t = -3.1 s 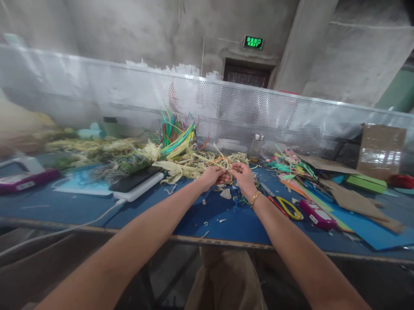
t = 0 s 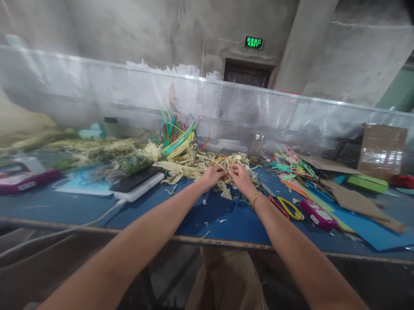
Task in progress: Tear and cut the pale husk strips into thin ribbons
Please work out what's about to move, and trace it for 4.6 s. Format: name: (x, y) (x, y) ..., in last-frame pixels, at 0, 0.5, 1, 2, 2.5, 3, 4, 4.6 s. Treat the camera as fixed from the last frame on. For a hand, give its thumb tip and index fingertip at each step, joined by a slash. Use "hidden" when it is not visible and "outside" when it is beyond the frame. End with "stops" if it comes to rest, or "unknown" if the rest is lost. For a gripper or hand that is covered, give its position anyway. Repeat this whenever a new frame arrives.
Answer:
right hand: (229, 172)/(229, 169) (226, 173)/(227, 173) (230, 166)/(230, 170) (231, 165)/(232, 169) (230, 167)/(230, 171) (229, 168)/(229, 171) (233, 165)/(233, 168) (235, 164)/(236, 167)

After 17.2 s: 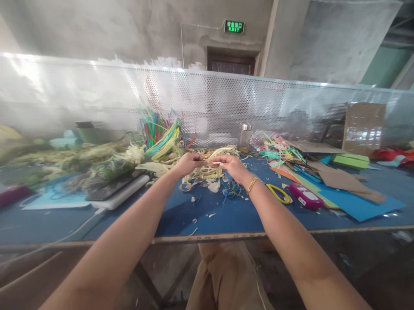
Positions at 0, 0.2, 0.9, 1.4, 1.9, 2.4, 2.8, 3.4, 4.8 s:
pale husk strips: (211, 158) (214, 156) (215, 155) (215, 155) (211, 161) (210, 159) (211, 161) (214, 161) (224, 171)
left hand: (208, 163)/(202, 167) (209, 164)/(203, 167) (210, 164)/(204, 167) (210, 167)/(205, 168) (212, 165)/(206, 164) (210, 164)/(205, 165) (211, 165)/(207, 164) (214, 165)/(212, 162) (219, 180)/(220, 179)
right hand: (215, 165)/(210, 163) (215, 159)/(214, 160) (217, 155)/(214, 160) (220, 153)/(216, 156) (215, 166)/(214, 167) (212, 164)/(214, 167) (216, 166)/(217, 170) (216, 162)/(216, 166) (226, 153)/(226, 157)

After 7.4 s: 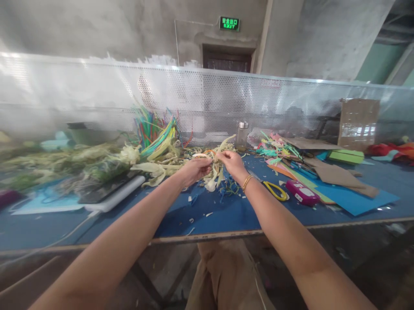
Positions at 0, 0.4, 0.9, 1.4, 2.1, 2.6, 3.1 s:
pale husk strips: (213, 158) (209, 156) (209, 157) (209, 157) (214, 164) stops
left hand: (214, 162)/(212, 164) (211, 159)/(209, 161) (210, 157)/(207, 162) (212, 161)/(208, 167) (215, 163)/(211, 165) (217, 168)/(215, 169) (221, 171)/(217, 175)
right hand: (217, 154)/(219, 158) (207, 164)/(213, 173) (203, 170)/(208, 180) (213, 154)/(210, 160) (215, 155)/(212, 160) stops

